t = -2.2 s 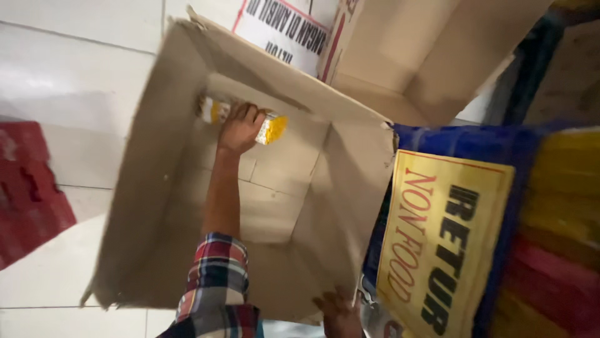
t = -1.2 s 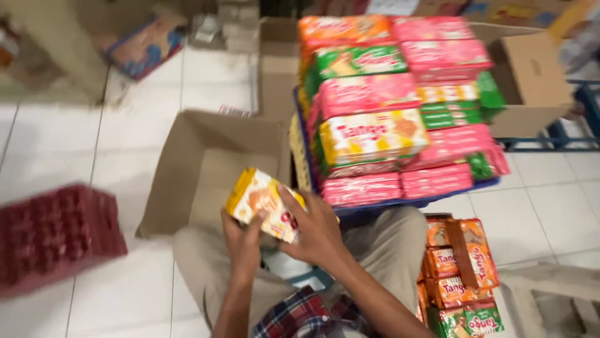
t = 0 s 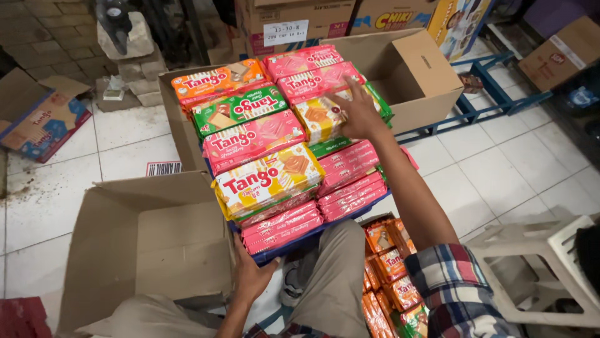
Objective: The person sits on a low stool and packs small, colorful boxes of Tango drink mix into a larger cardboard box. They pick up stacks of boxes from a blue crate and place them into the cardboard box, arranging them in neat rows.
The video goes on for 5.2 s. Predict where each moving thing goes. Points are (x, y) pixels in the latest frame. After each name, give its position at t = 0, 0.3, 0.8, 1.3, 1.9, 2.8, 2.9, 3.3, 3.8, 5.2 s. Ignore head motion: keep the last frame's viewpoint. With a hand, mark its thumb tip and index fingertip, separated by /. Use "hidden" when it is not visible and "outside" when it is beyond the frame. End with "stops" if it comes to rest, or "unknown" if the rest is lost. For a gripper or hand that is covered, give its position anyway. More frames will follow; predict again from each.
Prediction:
yellow Tango pack stack: (333, 113) (333, 112) (338, 124) stops
orange Tango pack stack: (405, 239) (405, 239) (405, 239) (405, 239) (405, 239) (405, 239) (405, 239) (412, 239) (400, 245) (361, 148)
left hand: (276, 258)/(233, 233) (277, 256)/(235, 232) (272, 257)/(232, 232) (267, 254)/(229, 231) (264, 263)/(232, 233) (291, 274)/(295, 264) (303, 254)/(305, 246) (298, 255)/(301, 244) (396, 284)/(371, 231) (351, 151)/(377, 140)
right hand: (342, 131)/(323, 97) (335, 127)/(320, 96) (374, 183)/(383, 160) (319, 267)/(328, 245) (326, 309)/(354, 284) (379, 279)/(396, 260) (401, 261)/(417, 246) (404, 263)/(423, 235) (385, 277)/(420, 245) (353, 282)/(366, 264)

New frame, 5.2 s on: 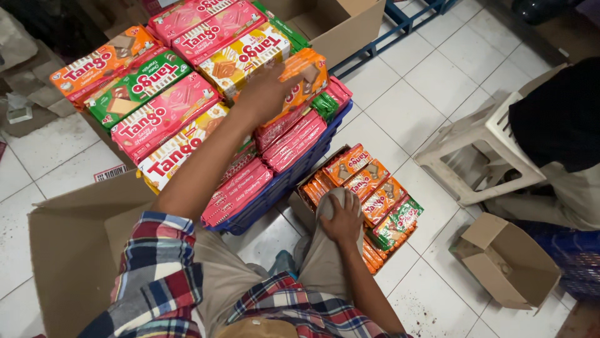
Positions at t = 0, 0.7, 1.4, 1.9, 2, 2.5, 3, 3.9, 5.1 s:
orange Tango pack stack: (286, 86) (280, 77) (270, 92) stops
green Tango pack stack: (397, 223) (397, 223) (397, 223) (397, 223) (402, 219) (398, 232) (376, 201) (169, 89) hidden
left hand: (277, 92)/(300, 73) (286, 130)/(277, 75) (314, 144)/(321, 129) (351, 239)/(353, 230) (352, 238)/(354, 229) (355, 239)/(357, 230) (385, 230)/(361, 183) (171, 92)/(155, 81) (342, 255)/(348, 229)
right hand: (321, 215)/(330, 196) (320, 215)/(330, 196) (328, 218)/(339, 200) (370, 225)/(399, 214) (366, 229)/(397, 214) (393, 243)/(411, 233) (355, 250)/(388, 215) (319, 230)/(328, 208) (360, 209)/(374, 201)

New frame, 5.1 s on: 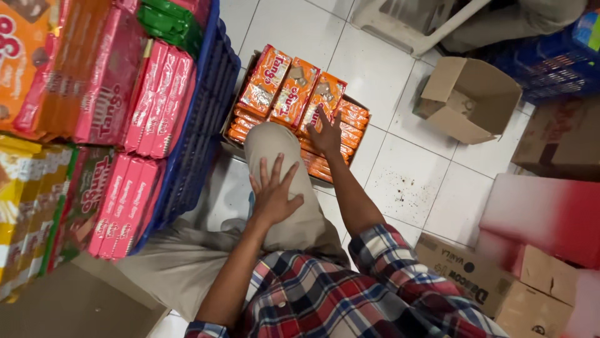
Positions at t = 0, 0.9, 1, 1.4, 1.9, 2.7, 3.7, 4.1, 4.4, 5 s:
orange Tango pack stack: (322, 103) (330, 115) (333, 118) (308, 145) (112, 110) outside outside stops
orange Tango pack stack: (294, 92) (294, 92) (294, 92) (294, 92) (294, 92) (294, 92) (294, 92) (302, 92) (312, 101) (288, 139)
left hand: (301, 197)/(297, 164) (299, 195)/(293, 160) (299, 194)/(294, 160) (294, 182)/(262, 138) (138, 152)/(40, 104) outside (280, 172)/(268, 147) (277, 169)/(264, 143) (278, 166)/(265, 142) (268, 156)/(260, 133)
right hand: (307, 125)/(319, 107) (316, 124)/(345, 104) (327, 128)/(349, 110) (304, 181)/(334, 125) (258, 178)/(263, 142) (260, 179)/(262, 159) (284, 119)/(291, 105) (280, 113)/(285, 101) (294, 126)/(316, 94) (292, 178)/(311, 125)

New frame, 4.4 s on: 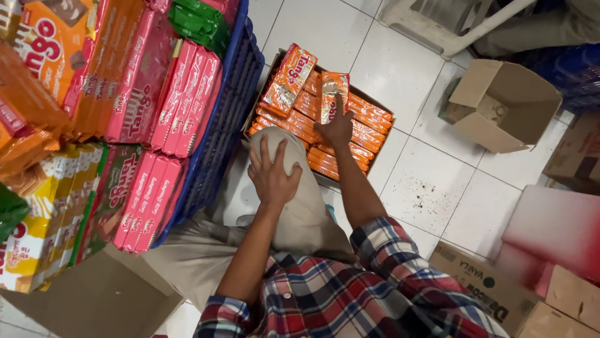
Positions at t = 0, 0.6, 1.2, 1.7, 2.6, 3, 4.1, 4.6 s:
orange Tango pack stack: (334, 101) (307, 145) (60, 225) outside outside stops
orange Tango pack stack: (289, 79) (289, 79) (289, 79) (289, 79) (289, 79) (289, 79) (299, 96) (277, 146)
left hand: (296, 167)/(285, 142) (287, 157)/(280, 133) (86, 259)/(5, 208) outside (185, 219)/(182, 199) (301, 201)/(294, 175) (278, 199)/(257, 167) (250, 179)/(241, 161)
right hand: (314, 127)/(339, 95) (310, 182)/(332, 128) (273, 176)/(276, 142) (273, 183)/(272, 161) (281, 165)/(286, 143) (296, 140)/(302, 130) (298, 110)/(313, 83) (283, 194)/(299, 123)

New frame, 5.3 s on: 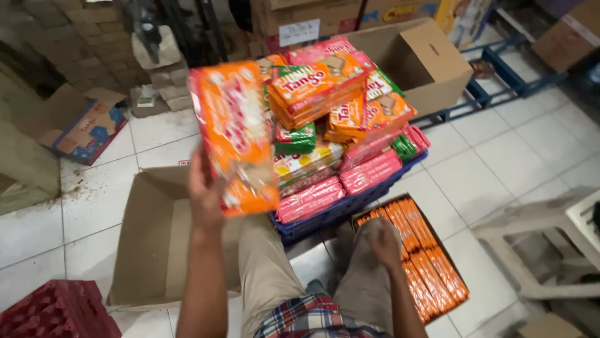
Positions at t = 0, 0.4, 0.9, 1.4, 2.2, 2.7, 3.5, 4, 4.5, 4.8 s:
orange Tango pack stack: (234, 136) (231, 71) (257, 83) (249, 75) stops
orange Tango pack stack: hidden hidden hidden hidden (401, 291) (401, 291) (407, 289) (396, 280) (431, 273) (461, 247)
left hand: (234, 173)/(214, 137) (229, 77)/(220, 66) (248, 86)/(252, 90) (303, 161)/(305, 156) (378, 319)/(381, 311) (382, 313)/(383, 306) (385, 311)/(387, 305) (383, 313)/(383, 305) (395, 299)/(401, 264) (422, 280)/(433, 219)
right hand: (367, 232)/(380, 216) (347, 247)/(356, 230) (347, 245)/(354, 229) (345, 243)/(354, 226) (385, 312)/(391, 310) (412, 325)/(414, 323) (437, 309)/(436, 306) (387, 302)/(408, 274) (428, 283)/(450, 260) (462, 258)/(511, 236)

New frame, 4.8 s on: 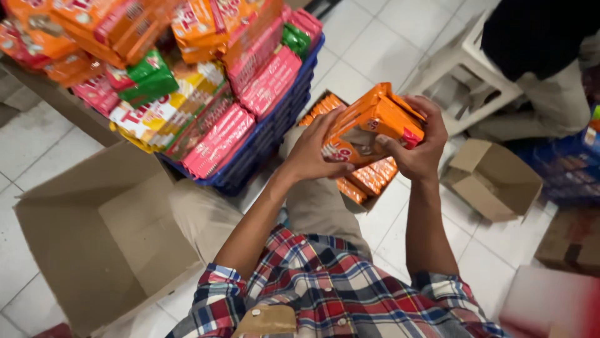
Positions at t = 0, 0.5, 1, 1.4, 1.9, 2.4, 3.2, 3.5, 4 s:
orange Tango pack stack: (42, 33) (42, 33) (42, 33) (42, 33) (42, 33) (42, 33) (39, 22) (52, 39) (31, 39)
orange Tango pack stack: (372, 127) (292, 30) outside outside outside stops
left hand: (351, 173)/(341, 111) (307, 42)/(271, 28) outside outside (235, 164)/(235, 156) (205, 220)/(206, 214) (126, 145)/(119, 133) (131, 134)/(122, 121) (135, 136)/(119, 122)
right hand: (376, 136)/(410, 95) (292, 182)/(298, 155) (290, 172)/(297, 152) (291, 172)/(298, 151) (297, 173)/(301, 150) (217, 99)/(212, 67) outside (89, 26)/(1, 30) (57, 29)/outside

